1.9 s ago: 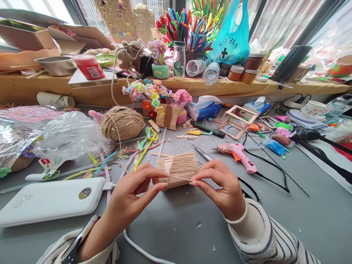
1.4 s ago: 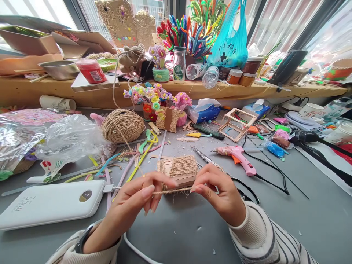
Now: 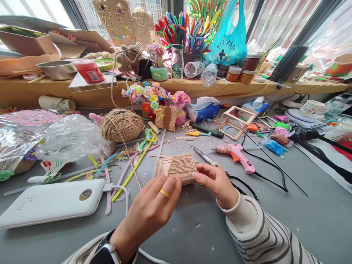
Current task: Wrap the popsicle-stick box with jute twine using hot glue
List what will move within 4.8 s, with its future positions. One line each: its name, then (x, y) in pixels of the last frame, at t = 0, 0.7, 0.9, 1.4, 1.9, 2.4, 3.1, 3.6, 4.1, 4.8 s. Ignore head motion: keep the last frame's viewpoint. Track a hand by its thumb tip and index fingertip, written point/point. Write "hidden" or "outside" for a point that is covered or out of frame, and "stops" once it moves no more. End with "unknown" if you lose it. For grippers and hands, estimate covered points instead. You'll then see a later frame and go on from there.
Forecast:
left hand: (173, 187)/(182, 180) (173, 188)/(182, 181) (173, 187)/(182, 179) (174, 184)/(182, 176) (175, 183)/(182, 176) (175, 184)/(181, 177) (171, 182)/(178, 176) (169, 178)/(174, 175) (168, 179)/(173, 174) (168, 175)/(171, 170)

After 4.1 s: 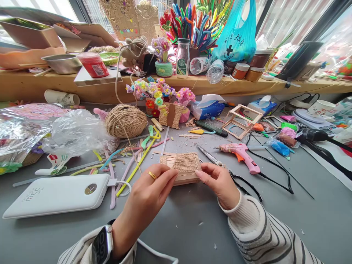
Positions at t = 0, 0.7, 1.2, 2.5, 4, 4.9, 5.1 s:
left hand: (172, 176)/(178, 171) (172, 173)/(175, 167) (169, 166)/(159, 148) (172, 168)/(164, 152) (177, 170)/(167, 157) stops
right hand: (195, 172)/(191, 171) (196, 172)/(191, 172) (195, 172)/(192, 171) (193, 174)/(189, 174) (195, 168)/(194, 177) (196, 174)/(192, 178) (197, 174)/(195, 182)

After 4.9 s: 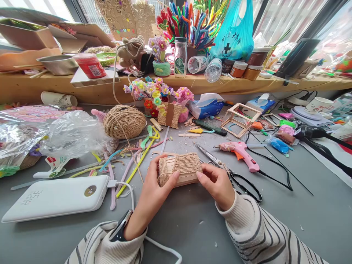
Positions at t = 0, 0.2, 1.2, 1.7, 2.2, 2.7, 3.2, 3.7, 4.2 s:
right hand: (196, 174)/(192, 178) (197, 173)/(195, 181) (191, 172)/(192, 174) (192, 172)/(194, 178) (194, 170)/(196, 180) (193, 171)/(194, 178) (184, 179)/(189, 167) (187, 177)/(188, 166) (189, 174)/(188, 167)

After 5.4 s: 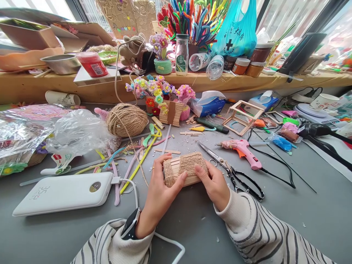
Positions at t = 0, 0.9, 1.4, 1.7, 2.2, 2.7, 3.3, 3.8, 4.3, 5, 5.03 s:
jute twine strand: (190, 174) (192, 175) (191, 174) (188, 175) (187, 173) (176, 174) stops
small metal scissors: hidden hidden hidden (208, 164) (208, 164) (212, 172) (216, 166) (215, 169) (206, 199) (185, 202) (184, 202)
left hand: (183, 172)/(172, 159) (182, 173)/(171, 159) (181, 172)/(170, 157) (179, 170)/(169, 156) (179, 173)/(166, 154) (167, 172)/(168, 176) (170, 173)/(171, 176) (167, 172)/(167, 178) (167, 171)/(166, 179) (170, 174)/(169, 180) (170, 174)/(169, 180)
right hand: (195, 166)/(191, 169) (203, 163)/(204, 171) (207, 159)/(204, 168) (219, 152)/(215, 159) (211, 167)/(212, 166) (215, 176)/(218, 175) (220, 171)/(220, 171) (209, 178)/(213, 189) (215, 228)/(210, 224) (199, 215)/(184, 236) (199, 215)/(184, 236)

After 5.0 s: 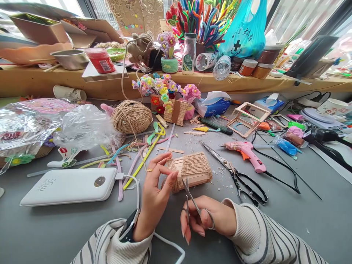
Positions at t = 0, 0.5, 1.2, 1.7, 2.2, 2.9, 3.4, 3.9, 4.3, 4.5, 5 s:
jute twine strand: (181, 175) (181, 174) (181, 175) (181, 175) (180, 174) (180, 174) (180, 175) (180, 175) (180, 175) (180, 175) (172, 172)
small metal scissors: (190, 200) (188, 199) (187, 197) (185, 195) (185, 194) (185, 195) (185, 194) stops
right hand: (204, 214)/(186, 234) (201, 215)/(186, 235) (199, 209)/(183, 234) (195, 204)/(180, 227) (191, 204)/(183, 223) (187, 206)/(185, 224) (190, 204)/(186, 223) (189, 206)/(186, 224) (191, 202)/(186, 222) (191, 204)/(186, 223) (193, 205)/(186, 223)

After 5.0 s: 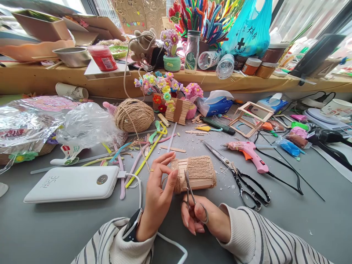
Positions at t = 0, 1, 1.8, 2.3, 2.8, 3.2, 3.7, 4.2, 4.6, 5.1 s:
jute twine strand: (174, 172) (152, 175) (175, 181) (201, 197) (200, 203) (200, 175) (197, 174) stops
small metal scissors: (190, 192) (221, 163) (215, 163) stops
left hand: (174, 171)/(174, 178) (184, 191)/(188, 193) (177, 184)/(178, 185) (202, 203)/(194, 204) (206, 209)/(195, 207) (183, 181)/(187, 181) (179, 179)/(179, 181) (178, 178)/(176, 181) (183, 176)/(183, 175) (182, 177)/(181, 177)
right hand: (196, 205)/(187, 222) (215, 168)/(219, 165) (207, 166)/(209, 177) (202, 199)/(203, 185) (207, 203)/(198, 201) (219, 173)/(213, 174) (213, 171)/(212, 173) (211, 171)/(212, 173) stops

